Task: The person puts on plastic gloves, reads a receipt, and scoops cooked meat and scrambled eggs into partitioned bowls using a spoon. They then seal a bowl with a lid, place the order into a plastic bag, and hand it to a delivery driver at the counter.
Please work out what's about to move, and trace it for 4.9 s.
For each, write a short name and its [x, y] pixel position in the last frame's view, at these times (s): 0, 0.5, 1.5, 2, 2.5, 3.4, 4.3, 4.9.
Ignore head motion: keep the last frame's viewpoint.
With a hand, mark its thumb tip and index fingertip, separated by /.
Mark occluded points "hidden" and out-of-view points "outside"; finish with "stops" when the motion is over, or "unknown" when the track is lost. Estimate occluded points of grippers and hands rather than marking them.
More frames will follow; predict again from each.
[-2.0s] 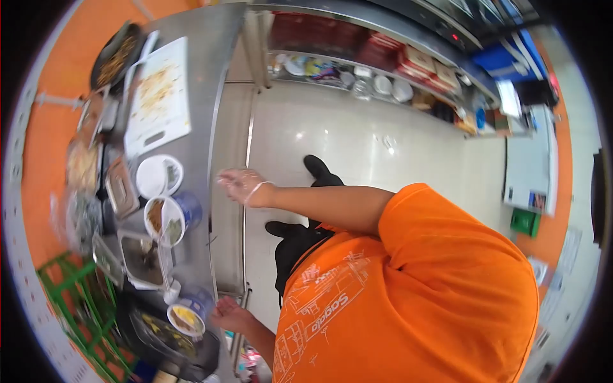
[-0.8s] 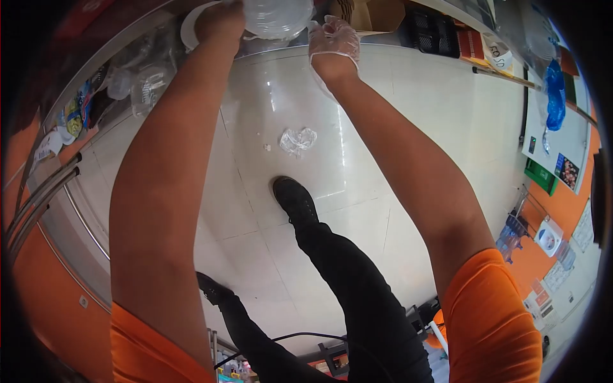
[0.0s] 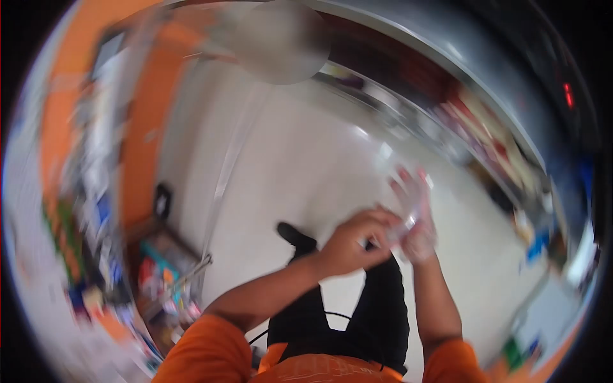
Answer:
clear round plastic lids: [406, 213] [146, 362] [98, 333] [97, 331] [92, 331] [100, 326] [96, 316] [108, 326]
left hand: [387, 248]/[376, 242] [142, 360]/[147, 363] [101, 344]/[103, 341] [105, 337]/[103, 335] [96, 338]/[94, 334] [105, 331]/[105, 329] [101, 325]/[101, 322] [103, 328]/[104, 325]
right hand: [427, 221]/[417, 168] [165, 315]/[152, 304] [89, 319]/[93, 319] [96, 330]/[94, 326] [97, 335]/[92, 334] [97, 330]/[98, 328] [95, 323]/[96, 321] [101, 320]/[102, 319]

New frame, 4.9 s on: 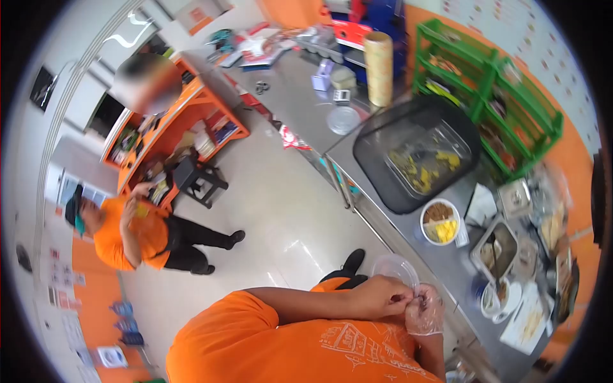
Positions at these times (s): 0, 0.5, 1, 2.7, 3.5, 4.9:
clear round plastic lids: [395, 275] [348, 282] [370, 298] hidden hidden hidden
plastic bag with red food boxes and receipt: [260, 45] [260, 45] [260, 45] [260, 45] [260, 45] [219, 40]
left hand: [404, 304]/[405, 299] [371, 302]/[371, 296] [333, 321]/[336, 324] [183, 248]/[186, 248] [187, 187]/[189, 189] [191, 102]/[192, 104]
right hand: [415, 300]/[413, 294] [378, 291]/[374, 285] [410, 273]/[410, 266] [268, 239]/[274, 238] [249, 43]/[253, 41] [209, 26]/[212, 28]

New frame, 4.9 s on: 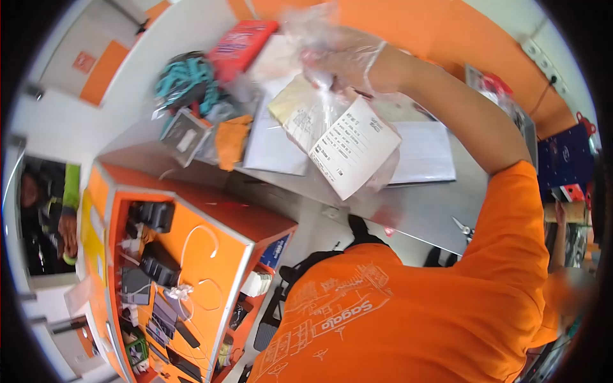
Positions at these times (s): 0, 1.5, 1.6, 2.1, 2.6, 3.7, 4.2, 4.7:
plastic bag with red food boxes and receipt: [335, 129] [77, 249] [79, 240] [82, 235] stops
left hand: [282, 307]/[281, 306] [265, 347]/[265, 345] [265, 347]/[265, 345] [271, 346]/[271, 344] [273, 344]/[271, 342] [275, 349]/[275, 348] [261, 343]/[264, 344] [258, 330]/[262, 331]
right hand: [298, 55]/[298, 65] [48, 253]/[51, 249] [47, 243]/[50, 237] [91, 236]/[91, 226] [96, 231]/[96, 219] [66, 267]/[64, 267] [69, 260]/[67, 258] [241, 259]/[237, 249]

